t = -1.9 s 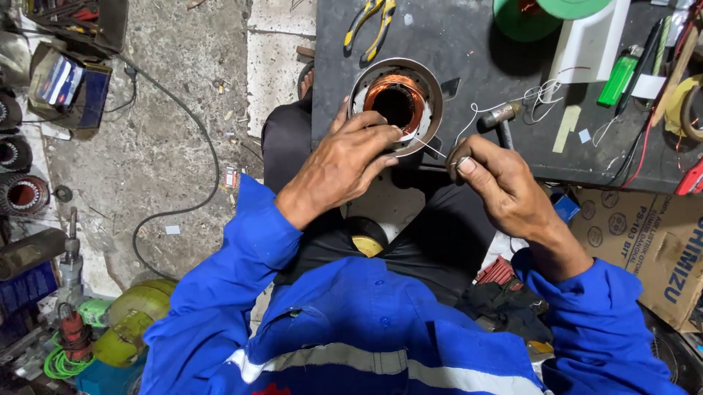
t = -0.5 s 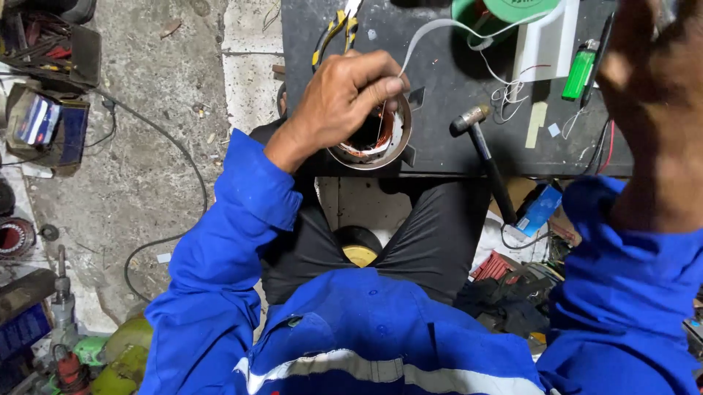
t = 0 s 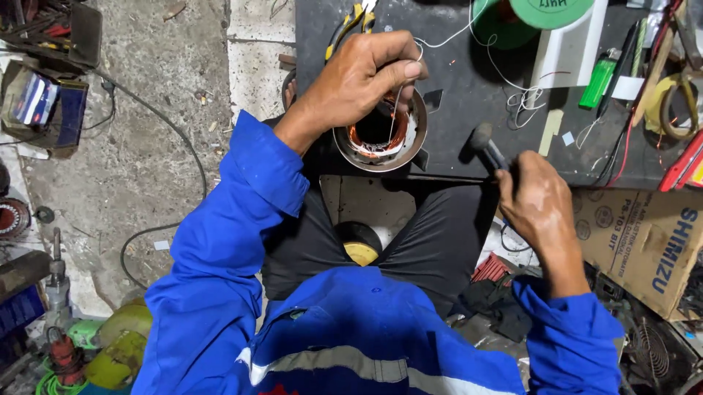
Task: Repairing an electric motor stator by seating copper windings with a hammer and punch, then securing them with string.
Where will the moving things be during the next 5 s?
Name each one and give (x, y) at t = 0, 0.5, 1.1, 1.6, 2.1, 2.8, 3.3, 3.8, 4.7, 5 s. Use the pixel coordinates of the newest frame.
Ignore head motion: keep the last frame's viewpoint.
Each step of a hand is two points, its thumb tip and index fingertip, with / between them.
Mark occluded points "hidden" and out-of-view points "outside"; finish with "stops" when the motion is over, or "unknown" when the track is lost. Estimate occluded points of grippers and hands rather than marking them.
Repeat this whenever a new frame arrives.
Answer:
small hammer with black handle: (497, 157) (433, 155) (415, 160) (480, 147) (454, 139) (404, 127) (408, 131) (542, 111) (474, 157) (495, 175)
white binding string: (445, 42) (444, 36) (445, 34) (448, 29) (468, 93) (468, 92) (471, 89) (469, 96) (481, 100) (465, 105)
left hand: (421, 64)/(413, 80) (417, 59)/(409, 75) (419, 59)/(410, 74) (423, 69)/(412, 83) (449, 189)/(461, 183) (442, 191)/(447, 193) (441, 189)/(446, 192) (450, 189)/(449, 192) (503, 226)/(521, 214) (475, 227)/(497, 208)
right hand: (502, 170)/(519, 178) (471, 184)/(444, 153) (463, 174)/(426, 158) (495, 179)/(489, 152) (496, 174)/(479, 144) (493, 154)/(433, 125) (488, 158)/(429, 122) (547, 150)/(559, 112) (452, 167)/(469, 151) (479, 160)/(478, 152)

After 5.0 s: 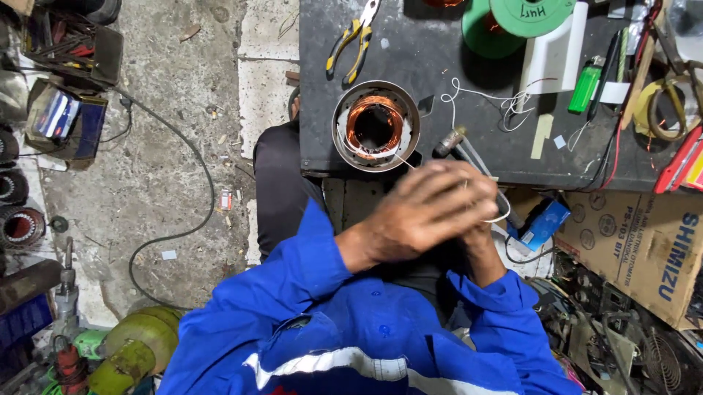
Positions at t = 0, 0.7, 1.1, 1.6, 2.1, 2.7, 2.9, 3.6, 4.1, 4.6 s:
white binding string: (454, 110) (455, 142) (455, 144) (453, 130) (454, 105) (455, 105) (454, 104) (474, 93) stops
left hand: (463, 219)/(483, 202) (378, 174)/(382, 146) (374, 167)/(381, 151) (373, 163)/(381, 151) (373, 164)/(379, 151) (374, 163)/(379, 151) stops
right hand: (468, 160)/(468, 153) (424, 183)/(407, 178) (413, 192)/(398, 181) (430, 201)/(419, 194) (389, 173)/(390, 153) (389, 172)/(389, 152) (389, 171)/(391, 153) (400, 140)/(406, 143) (395, 133)/(408, 143) (388, 137)/(402, 140)

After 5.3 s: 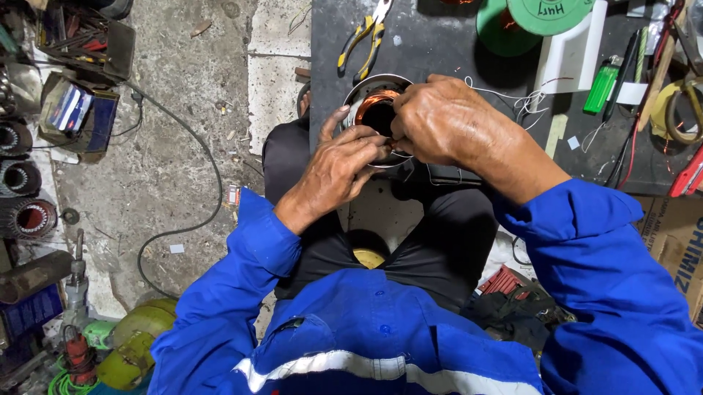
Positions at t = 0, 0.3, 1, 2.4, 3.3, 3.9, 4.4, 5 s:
white binding string: (489, 92) (490, 92) (496, 93) (467, 102) (482, 127) (463, 186) (395, 163) (407, 168)
curled white insulation sheet: (569, 58) (569, 58) (569, 58) (567, 55) (587, 51) stops
left hand: (386, 166)/(383, 157) (385, 166)/(380, 159) (386, 166)/(390, 154) (368, 166)/(390, 149) (373, 165)/(391, 153) (386, 172)/(391, 153) (385, 166)/(388, 153) (382, 163)/(390, 154)
right hand: (397, 141)/(408, 141) (396, 143)/(408, 142) (413, 136)/(414, 118) (551, 101)/(550, 99) (592, 161)/(579, 138) (513, 132)/(518, 114) (381, 175)/(381, 168) (405, 209)/(403, 205)

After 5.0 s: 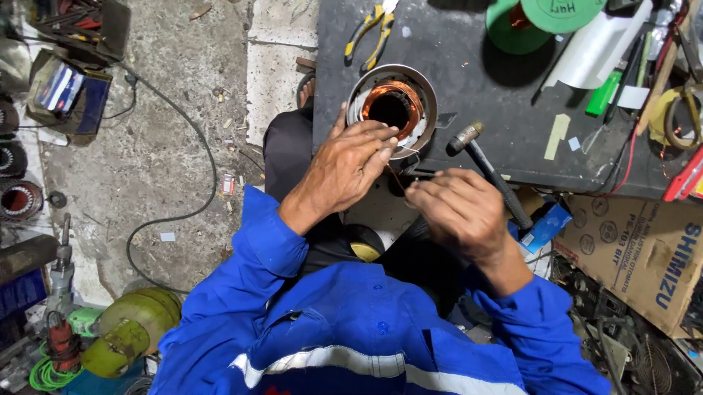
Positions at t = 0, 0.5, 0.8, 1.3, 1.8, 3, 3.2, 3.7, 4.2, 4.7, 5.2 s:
motor stator with copper windings: (392, 110) (390, 110) (390, 111) (392, 123) (385, 130) (386, 110) stops
white binding string: (413, 159) (411, 157) (415, 161) (404, 163) (399, 172) (385, 155) (389, 156) (389, 146) (389, 134) (389, 122) (491, 92)
left hand: (388, 153)/(395, 145) (392, 155)/(388, 143) (396, 155)/(393, 144) (396, 168)/(396, 157) (388, 179)/(390, 167) (390, 154)/(391, 144) (391, 155)/(389, 147) (392, 155)/(388, 150) (392, 156)/(386, 150) (394, 158)/(391, 145) (381, 165)/(392, 149)
right hand: (412, 199)/(409, 196) (446, 141)/(445, 147) (431, 137)/(432, 142) (422, 176)/(421, 188) (403, 203)/(405, 198) (396, 159)/(397, 152) (403, 134)/(397, 129) (388, 129)/(391, 124) (385, 127)/(373, 121) (391, 42)/(408, 69) (638, 20)/(636, 52)

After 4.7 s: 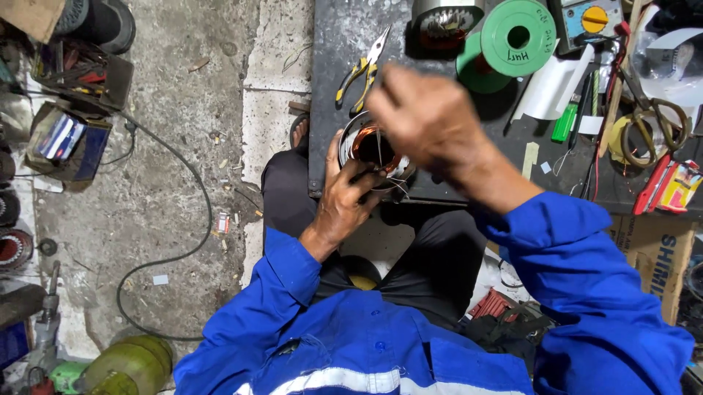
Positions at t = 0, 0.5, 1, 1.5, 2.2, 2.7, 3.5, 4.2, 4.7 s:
white binding string: (381, 154) (468, 125) (398, 169) (472, 151) (476, 138) (498, 146) (516, 145) (460, 141) (464, 141)
left hand: (387, 186)/(384, 174) (376, 193)/(384, 178) (372, 190)/(380, 181) (375, 188)/(381, 182) (377, 188)/(382, 181) (378, 188)/(378, 183) (383, 181)/(378, 180) (385, 175)/(380, 170) (396, 197)/(386, 169)
right hand: (379, 88)/(395, 109) (579, 63)/(582, 88) (421, 137)/(435, 140) (548, 109)/(553, 100) (602, 104)/(614, 93) (406, 145)/(418, 147) (408, 142)/(425, 156) (427, 184)/(440, 197) (428, 194)/(426, 193)

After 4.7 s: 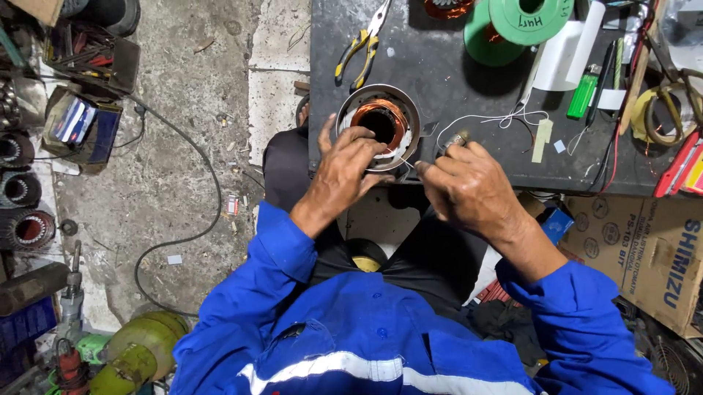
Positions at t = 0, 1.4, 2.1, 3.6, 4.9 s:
white binding string: (467, 117) (469, 115) (470, 117) (508, 124) (472, 125)
left hand: (396, 178)/(386, 148) (390, 169)/(385, 152) stops
right hand: (428, 174)/(425, 174) (526, 135)/(526, 131) (534, 123)/(532, 128) (645, 94)/(646, 83) (553, 117)/(552, 108)

